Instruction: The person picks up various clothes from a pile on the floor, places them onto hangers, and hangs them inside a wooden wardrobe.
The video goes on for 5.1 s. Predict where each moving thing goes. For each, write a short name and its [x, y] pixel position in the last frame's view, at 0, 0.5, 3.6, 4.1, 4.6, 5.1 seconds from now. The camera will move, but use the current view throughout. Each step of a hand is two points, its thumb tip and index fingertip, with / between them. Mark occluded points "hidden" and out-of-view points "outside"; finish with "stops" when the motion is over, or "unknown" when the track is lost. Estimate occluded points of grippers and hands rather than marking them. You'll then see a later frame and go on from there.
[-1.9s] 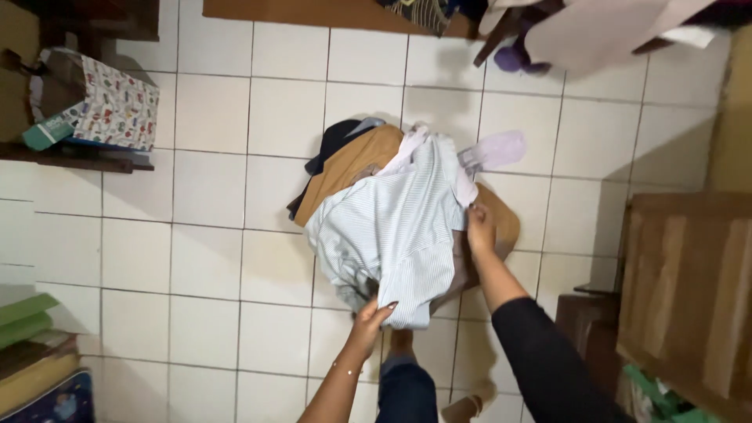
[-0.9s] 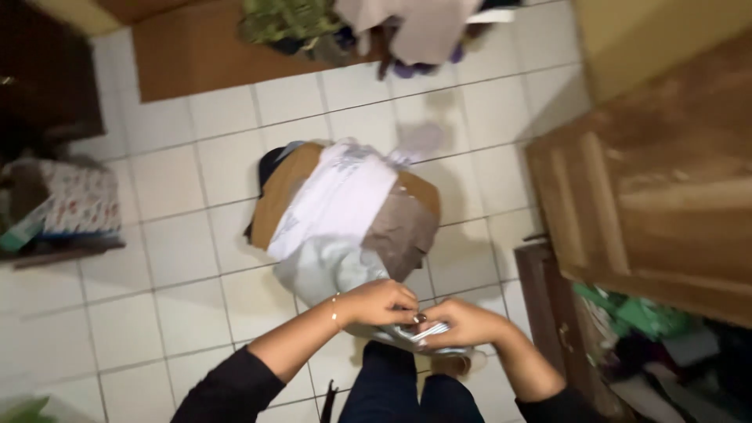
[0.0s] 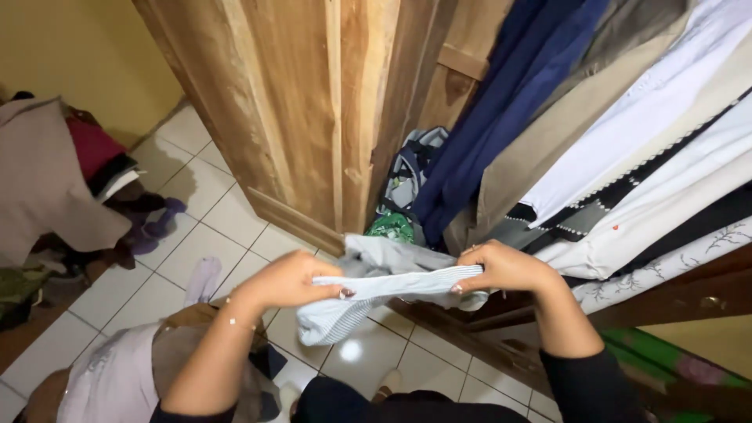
light blue striped shirt: [388, 286] [370, 279] [344, 278] [341, 283] [352, 288] [344, 308]
silver wire hanger: hidden hidden outside [501, 56] [460, 218] [443, 264]
left hand: [336, 294]/[343, 289] [375, 249]/[377, 248] [366, 249]/[369, 248] [364, 253]/[367, 250] [365, 267]/[372, 260] [371, 295]/[378, 289]
right hand: [456, 291]/[454, 281] [497, 90]/[510, 56] outside [478, 140]/[476, 142] [484, 222]/[471, 223] [448, 260]/[442, 268]

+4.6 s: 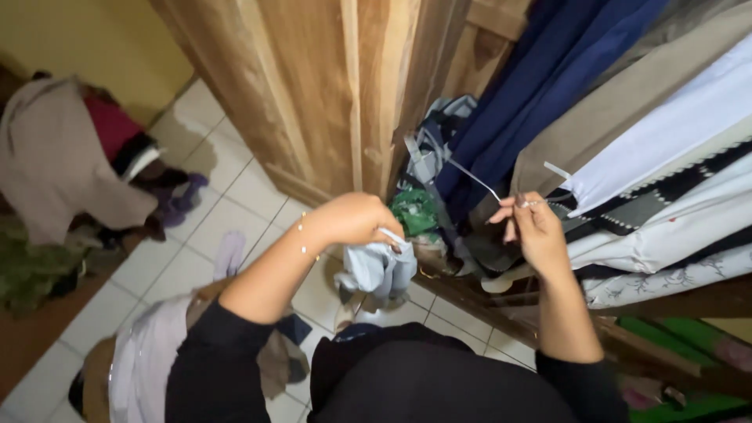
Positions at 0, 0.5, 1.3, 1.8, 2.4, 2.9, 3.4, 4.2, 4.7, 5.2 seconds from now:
light blue striped shirt: [380, 267] [372, 288] [320, 338] [324, 328] [297, 339] [309, 326] [333, 298] [364, 259] [388, 270] [465, 260]
silver wire hanger: [493, 194] [474, 245] [371, 274] [329, 286] [334, 297] [363, 272] [373, 248] [487, 220] [429, 226] [521, 195]
left hand: [392, 246]/[399, 239] [398, 277]/[406, 270] [330, 315]/[335, 306] [283, 323]/[288, 320] [303, 326]/[315, 325] [271, 301]/[277, 300] [279, 270]/[267, 239] [219, 213]/[223, 187] [350, 223]/[348, 220] [444, 157]/[447, 152]
right hand: [519, 199]/[505, 199] [479, 242]/[472, 249] [378, 326]/[355, 309] [430, 298]/[422, 279] [364, 296]/[329, 286] [375, 279]/[369, 284] [384, 242]/[381, 255] [477, 219]/[471, 234] [442, 236]/[427, 225] [551, 312]/[538, 299]

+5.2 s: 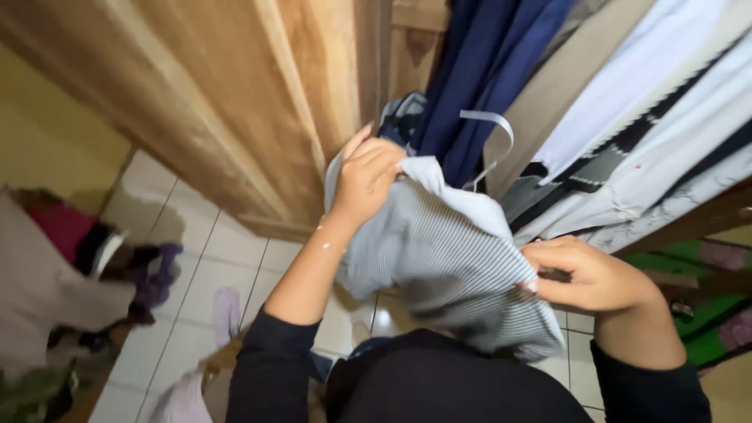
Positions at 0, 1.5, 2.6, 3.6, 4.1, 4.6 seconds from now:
light blue striped shirt: [441, 253] outside outside [520, 13] [522, 29] [547, 8]
left hand: [400, 162]/[401, 158] [452, 76]/[454, 59] [499, 89]/[488, 53] [485, 152]/[481, 129] [484, 175]/[475, 145] [487, 176]/[477, 143]
right hand: [528, 282]/[515, 274] outside outside outside unknown

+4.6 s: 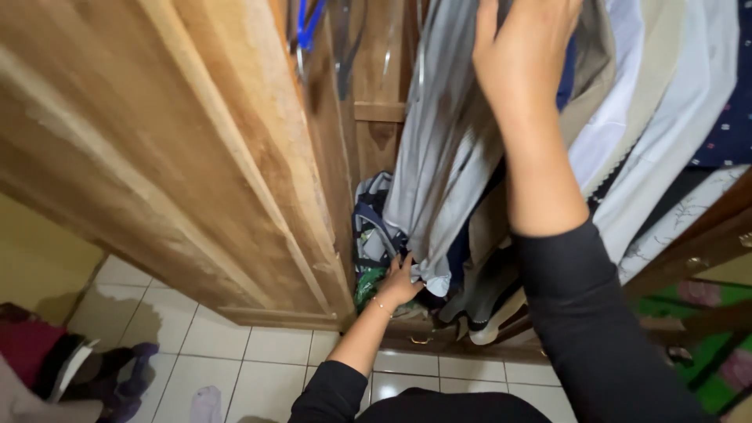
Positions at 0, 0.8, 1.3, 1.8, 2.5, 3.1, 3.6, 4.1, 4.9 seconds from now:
light blue striped shirt: [441, 153] [470, 184] stops
pale lilac embroidered dress: [207, 405] [207, 405] [207, 405] [207, 405] outside outside outside outside outside
left hand: [422, 287]/[410, 251] [310, 380]/[292, 359] outside outside outside outside outside outside outside
right hand: [472, 12]/outside [338, 361]/[334, 339] outside/[286, 418] outside outside outside outside outside outside

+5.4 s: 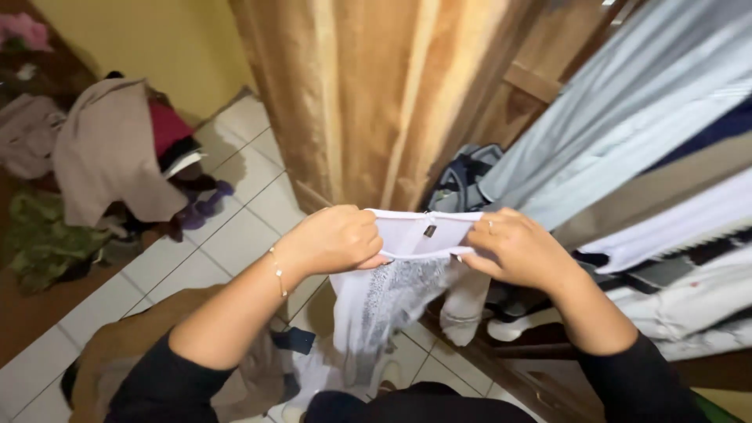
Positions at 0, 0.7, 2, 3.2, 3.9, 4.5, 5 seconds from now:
pale lilac embroidered dress: [394, 282] [535, 214] [493, 194] [472, 203] [460, 216] [430, 219] [433, 218]
thin metal wire hanger: hidden hidden hidden [652, 238] [632, 257] [568, 242] [502, 199]
left hand: [382, 263]/[359, 249] [474, 157]/[464, 155] [489, 153]/[497, 148] [483, 151]/[482, 145] [485, 174]/[478, 172] [463, 169]/[458, 178] [431, 168]/[438, 168]
right hand: [466, 258]/[481, 249] [569, 167]/[583, 169] outside [691, 254]/[673, 248] [706, 279]/[662, 253] [626, 212]/[591, 224] [524, 195]/[514, 214]

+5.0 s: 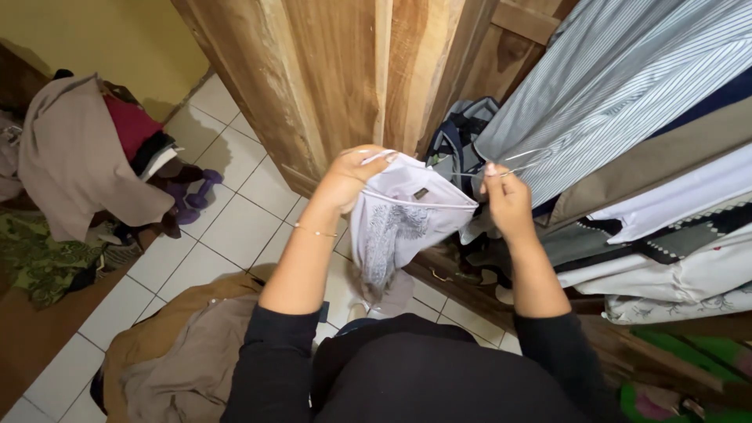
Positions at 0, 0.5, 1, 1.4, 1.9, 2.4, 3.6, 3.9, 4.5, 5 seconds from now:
pale lilac embroidered dress: [399, 223] [404, 229] [411, 233] [410, 234] [401, 238] [405, 248] [401, 245] [401, 244] [393, 249] [405, 243]
thin metal wire hanger: [470, 176] [461, 192] [470, 197] [480, 201] [481, 202] [453, 201] [455, 207] [461, 210] [447, 221] [453, 196]
left hand: [391, 161]/[399, 159] [365, 169]/[384, 170] [360, 200]/[368, 191] [371, 222]/[375, 192] [358, 205]/[368, 186] [353, 214]/[350, 194] [317, 195]/[352, 215] [331, 212]/[344, 215] [358, 201]/[338, 211] [357, 205]/[337, 182]
right hand: [491, 169]/[485, 189] [478, 185]/[473, 201] [497, 188]/[494, 198] [511, 188]/[504, 198] [514, 187]/[507, 186] [488, 195]/[487, 195] [484, 204]/[483, 203] [487, 204]/[487, 204] [454, 221]/[452, 218] [459, 195]/[452, 194]

